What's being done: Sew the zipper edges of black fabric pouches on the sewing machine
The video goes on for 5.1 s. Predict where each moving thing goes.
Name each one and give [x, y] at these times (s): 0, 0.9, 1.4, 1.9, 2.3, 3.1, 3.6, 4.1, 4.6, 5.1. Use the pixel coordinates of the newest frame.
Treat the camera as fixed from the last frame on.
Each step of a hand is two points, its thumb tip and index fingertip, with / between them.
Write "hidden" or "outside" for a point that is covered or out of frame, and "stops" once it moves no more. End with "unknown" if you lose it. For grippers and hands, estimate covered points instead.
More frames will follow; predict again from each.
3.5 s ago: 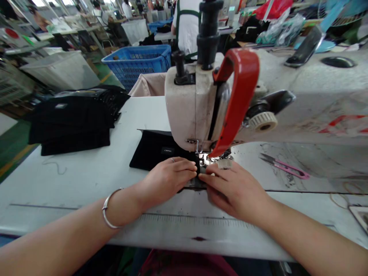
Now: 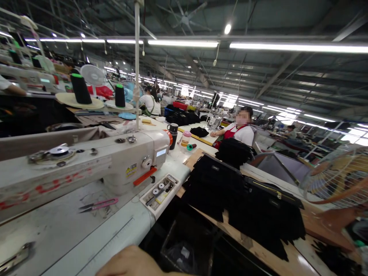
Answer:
pink thread snips: [99, 205] [99, 205] [99, 205] [99, 205] [99, 205] [99, 205] [102, 209] outside outside outside

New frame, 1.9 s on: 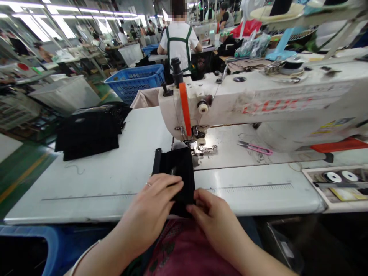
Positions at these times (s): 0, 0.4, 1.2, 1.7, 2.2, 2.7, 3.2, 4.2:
pink thread snips: [256, 149] [256, 149] [256, 149] [253, 150] [204, 209] [202, 207] [211, 206] [259, 160]
left hand: [171, 195]/[183, 184] [189, 213]/[195, 201] [187, 212]/[196, 206] [184, 200]/[193, 203] [182, 195]/[187, 196] [184, 198]/[190, 200] [184, 195]/[193, 199] [184, 220]/[198, 213]
right hand: [190, 206]/[188, 206] [207, 221]/[201, 218] [209, 223]/[203, 220] [256, 154]/[257, 153] [206, 211]/[208, 223] [207, 209]/[207, 219] [212, 209]/[210, 216] [205, 219]/[200, 220]

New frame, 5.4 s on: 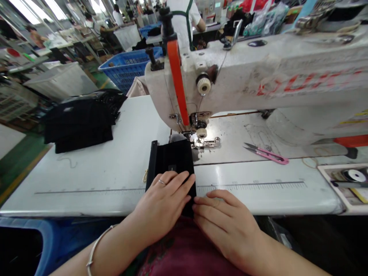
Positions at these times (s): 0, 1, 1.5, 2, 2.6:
black zipper pouch: [172, 167] [170, 149] [168, 139] [163, 128] [159, 127]
left hand: [186, 197]/[195, 180] [182, 186]/[190, 185] [184, 166]/[191, 166] [184, 150]/[189, 149] [183, 143]/[188, 145]
right hand: [204, 219]/[193, 220] [196, 190]/[188, 185] [195, 170]/[189, 166] [196, 159]/[192, 151] [195, 157]/[192, 151]

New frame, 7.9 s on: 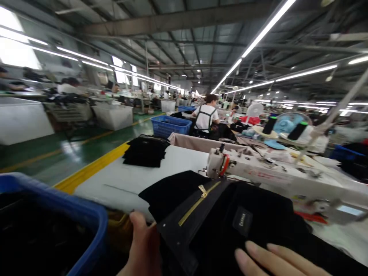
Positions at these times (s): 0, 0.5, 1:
stack of black zippered fabric panels: hidden [157, 189] [150, 139]

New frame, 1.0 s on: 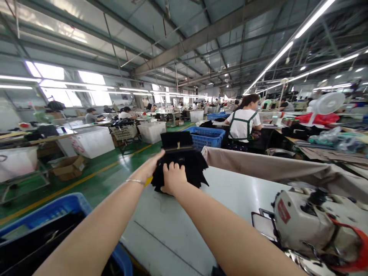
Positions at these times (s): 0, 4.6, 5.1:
stack of black zippered fabric panels: [180, 163] [176, 148] [185, 158]
right hand: [163, 183]/[164, 163] [173, 161]/[171, 155] unknown

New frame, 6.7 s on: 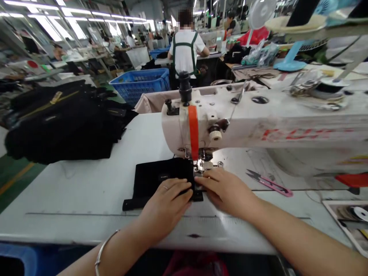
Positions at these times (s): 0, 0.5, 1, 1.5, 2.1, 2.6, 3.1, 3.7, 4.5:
black zipper pouch: [163, 181] [162, 174] [160, 161] [158, 148] [161, 143] [158, 157] [159, 155] [159, 153] [154, 154]
left hand: [189, 202]/[195, 193] [190, 201]/[197, 192] [191, 182]/[195, 177] [185, 172]/[190, 171] [183, 170]/[186, 171] [191, 176]/[194, 177] [191, 171]/[194, 174] [191, 168]/[193, 169] [187, 167]/[191, 168]
right hand: [209, 186]/[196, 181] [206, 190]/[193, 184] [207, 182]/[195, 171] [215, 170]/[213, 168] [208, 173]/[211, 176] [201, 179]/[198, 177] [203, 175]/[198, 176] [203, 172]/[198, 170] [201, 171]/[196, 172]

